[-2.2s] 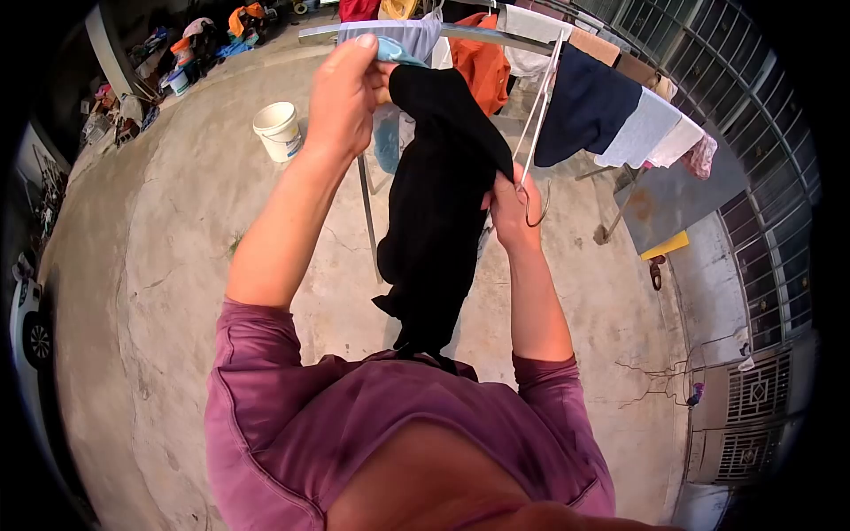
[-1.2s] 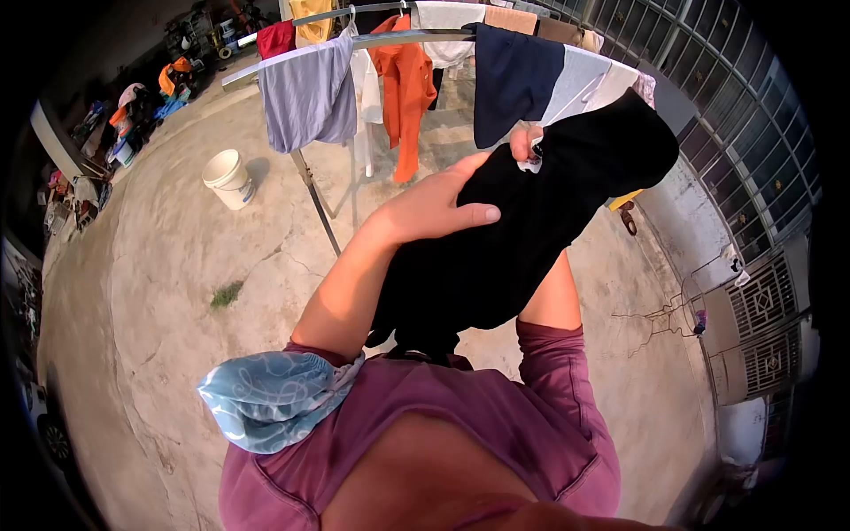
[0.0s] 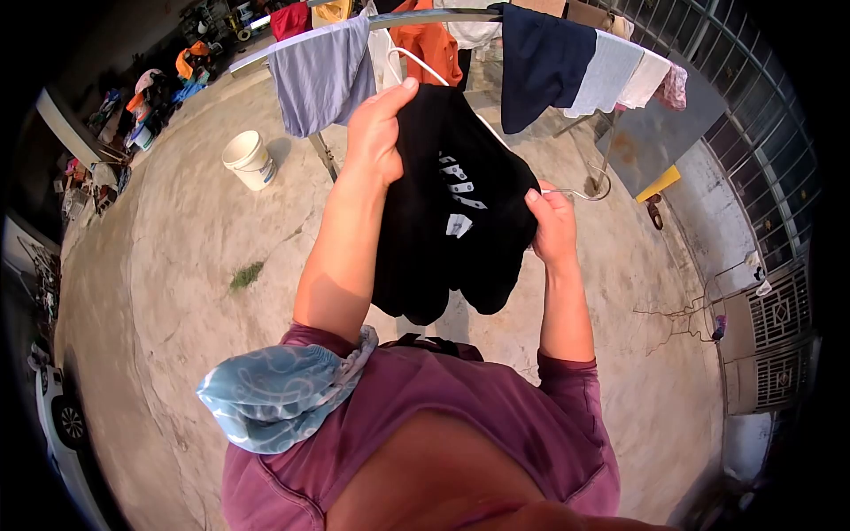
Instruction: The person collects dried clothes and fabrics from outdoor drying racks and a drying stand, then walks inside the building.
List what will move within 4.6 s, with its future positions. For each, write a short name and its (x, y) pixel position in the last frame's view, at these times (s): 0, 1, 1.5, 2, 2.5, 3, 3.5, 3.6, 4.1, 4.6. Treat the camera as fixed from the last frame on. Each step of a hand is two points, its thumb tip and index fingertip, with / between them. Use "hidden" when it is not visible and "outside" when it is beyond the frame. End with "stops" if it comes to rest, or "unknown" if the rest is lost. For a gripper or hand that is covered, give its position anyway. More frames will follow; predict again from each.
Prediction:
black T-shirt: (449, 212) (523, 214) (442, 216) (427, 216) (433, 220) (424, 215) (460, 233) (470, 233) (493, 191) (532, 214)
pale pink clothes hanger: (498, 139) (644, 136) (619, 184) (523, 158) (508, 163) (511, 166) (528, 186) (530, 190) (596, 94) (572, 106)
left hand: (413, 83)/(427, 90) (428, 121)/(443, 120) (476, 120)/(466, 128) (414, 98)/(417, 110) (408, 104)/(413, 111) (373, 99)/(382, 102) (414, 115)/(409, 113) (419, 123)/(416, 120) (326, 114)/(339, 104) (371, 148)/(378, 141)
right hand: (529, 190)/(516, 184) (664, 172)/(643, 153) (645, 221)/(630, 203) (572, 190)/(550, 182) (565, 202)/(545, 207) (557, 214)/(540, 221) (548, 189)/(545, 197) (543, 188)/(542, 197) (634, 101)/(622, 102) (590, 107)/(582, 108)

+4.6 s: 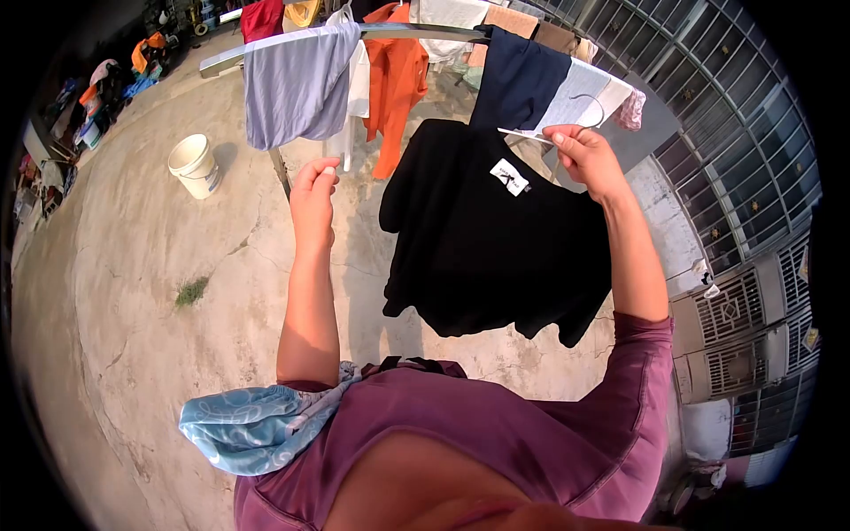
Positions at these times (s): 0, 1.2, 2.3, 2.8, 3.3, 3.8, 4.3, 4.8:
black T-shirt: (491, 239) (413, 132) (413, 132) (413, 132) (441, 155) (450, 142) (391, 130) (391, 130)
pale pink clothes hanger: (542, 137) (446, 49) (446, 49) (446, 49) (466, 58) (459, 56) (405, 60) (405, 60)
navy shorts: (518, 80) (518, 80) (485, 187) (273, 310) (372, 226) (486, 165) (481, 153) (555, 115)
left hand: (330, 168)/(338, 161) (434, 118)/(438, 117) (435, 196)/(461, 203) (149, 299)/(168, 310) (290, 167)/(273, 194) (419, 140)/(400, 167) (414, 147)/(401, 185) (527, 130)/(505, 147)
right hand: (555, 137)/(547, 137) (480, 78)/(509, 51) (565, 204)/(566, 173) (437, 105)/(457, 79) (449, 75)/(445, 63) (452, 81)/(445, 70) (435, 88)/(438, 65) (562, 67)/(570, 54)

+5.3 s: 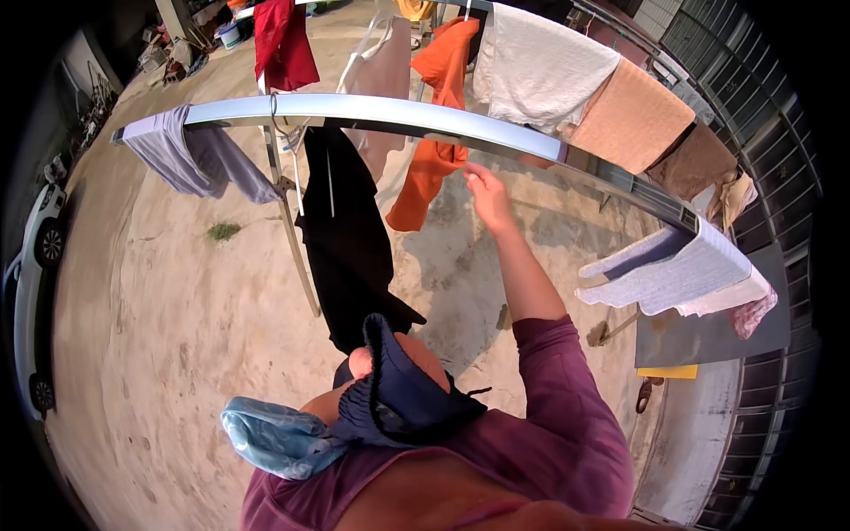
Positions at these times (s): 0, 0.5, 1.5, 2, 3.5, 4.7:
navy shorts: (405, 392) (359, 291) (423, 348) (460, 421) (394, 466) (615, 426)
pale blue towel: (671, 272) (671, 272) (671, 272) (671, 272) (473, 199) (450, 211)
pinkish white towel: (730, 292) (730, 292) (730, 292) (730, 292) (730, 292) (682, 261)
left hand: (373, 361)/(385, 389) (311, 274)/(339, 301) (364, 328)/(410, 339) (399, 406)/(454, 406) (339, 442)/(363, 448) (597, 411)/(596, 426)
right hand: (473, 175)/(467, 165) (445, 150)/(440, 150) (491, 184)/(482, 180) (494, 235)/(493, 222) (589, 216)/(625, 177) (654, 251)/(678, 212)

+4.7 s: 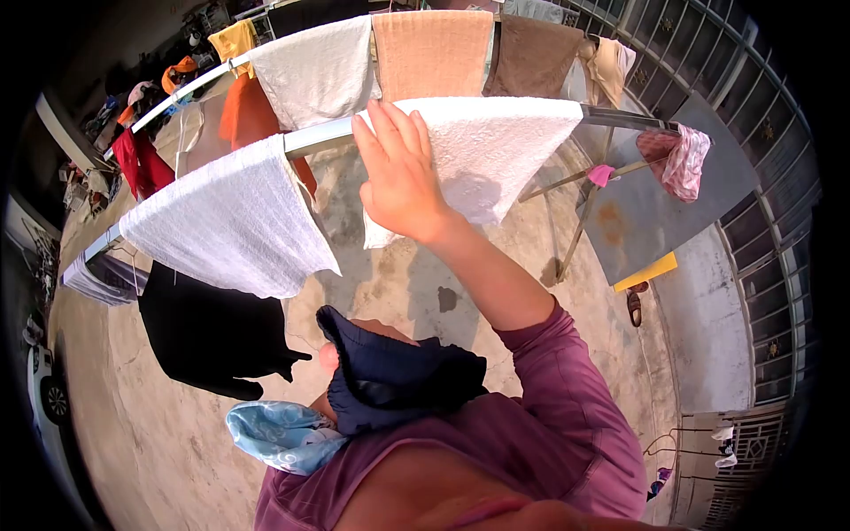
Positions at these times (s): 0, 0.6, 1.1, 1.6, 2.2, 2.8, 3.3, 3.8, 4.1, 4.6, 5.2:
navy shorts: (396, 378) (546, 311) (655, 261) (675, 205) (705, 209) (719, 179) (701, 194) (710, 179) (727, 160) (728, 156) (713, 151)
pink plaid sun hat: (675, 159) (675, 159) (675, 159) (686, 148) (728, 167) (705, 259) (701, 247) (737, 192) (727, 164) (723, 159) (716, 215)
left hand: (331, 364)/(362, 381) (517, 272)/(546, 292) (645, 224)/(661, 239) (662, 174)/(681, 183) (694, 178)/(704, 178) (700, 150)/(708, 146) (704, 160)/(704, 157) (678, 164)/(672, 168) (715, 167)/(705, 150) (721, 147)/(715, 141) (686, 89)/(687, 89)
right hand: (379, 173)/(363, 122) (593, 260)/(596, 231) (690, 188)/(711, 178) (724, 155)/(720, 151) (756, 170)/(752, 166) (706, 233)/(707, 229) (703, 218)/(700, 215) (731, 160)/(730, 156) (722, 134)/(719, 129) (724, 129)/(721, 121) (715, 183)/(713, 172)

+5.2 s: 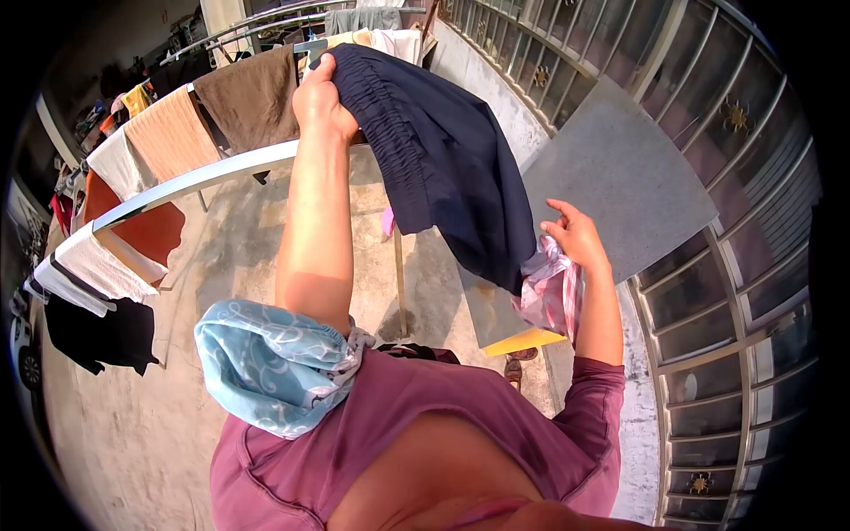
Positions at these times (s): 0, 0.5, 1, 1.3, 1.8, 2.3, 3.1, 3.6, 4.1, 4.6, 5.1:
blue and white patterned cloth: (276, 365) (276, 365) (276, 365) (276, 365) (137, 412) (155, 391) (161, 314) (169, 337) (180, 274) (197, 216) (195, 221)
navy shorts: (445, 159) (377, 164) (347, 184) (347, 184) (347, 184) (347, 184) (347, 184) (347, 184) (347, 184) (347, 184) (370, 180)
pink plaid sun hat: (551, 289) (505, 237) (528, 252) (408, 338) (292, 407) (246, 388) (284, 327) (313, 353) (327, 355) (341, 357) (420, 319)
left hand: (328, 58)/(346, 53) (231, 133)/(246, 123) (228, 200)/(231, 210) (288, 230)/(289, 236) (286, 278)/(290, 282) (179, 320)/(213, 322) (118, 254)/(127, 237) (133, 337)/(135, 316) unknown
right hand: (545, 226)/(551, 203) (527, 161)/(522, 155) (527, 200)/(536, 191) (370, 324)/(367, 302) (236, 411)/(217, 405) (220, 340)/(224, 342) (253, 246)/(260, 236) (300, 299)/(313, 287) unknown

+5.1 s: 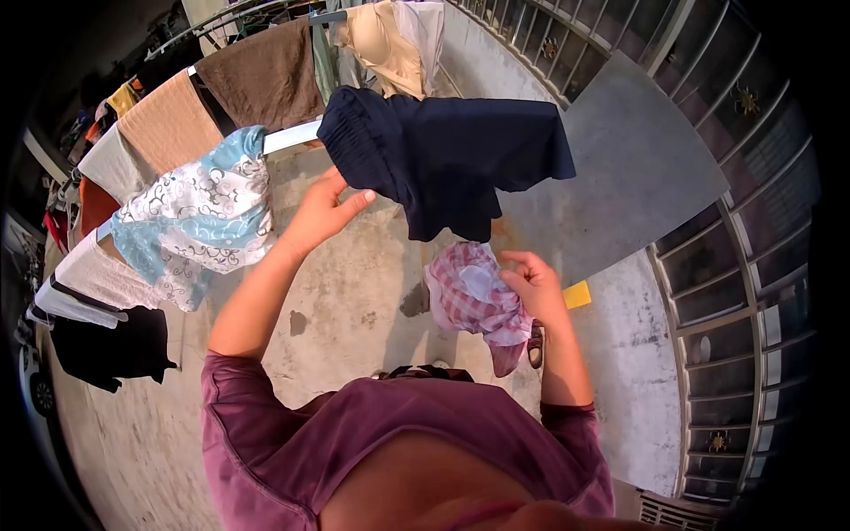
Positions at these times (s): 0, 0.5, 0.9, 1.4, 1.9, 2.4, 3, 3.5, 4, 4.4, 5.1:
navy shorts: (438, 157) (570, 171) (682, 211) (391, 356) outside stops
pink plaid sun hat: (478, 299) (543, 273) (636, 302) (633, 396) (523, 494) (534, 485) (533, 509) (529, 504) (531, 497) (525, 489) (529, 498)
left hand: (371, 192)/(365, 177) (634, 135)/(617, 130) (668, 108)/(672, 109) (334, 418)/(347, 409) (534, 471)/(562, 450) (550, 466)/(554, 457) (550, 498)/(553, 492) (549, 497)/(550, 487) (538, 487)/(543, 479) (533, 482)/(538, 470) (540, 492)/(545, 480)
right hand: (501, 276)/(502, 259) (590, 192)/(581, 189) (684, 253)/(678, 243) (701, 386)/(698, 374) (598, 486)/(605, 476) outside outside outside outside outside outside

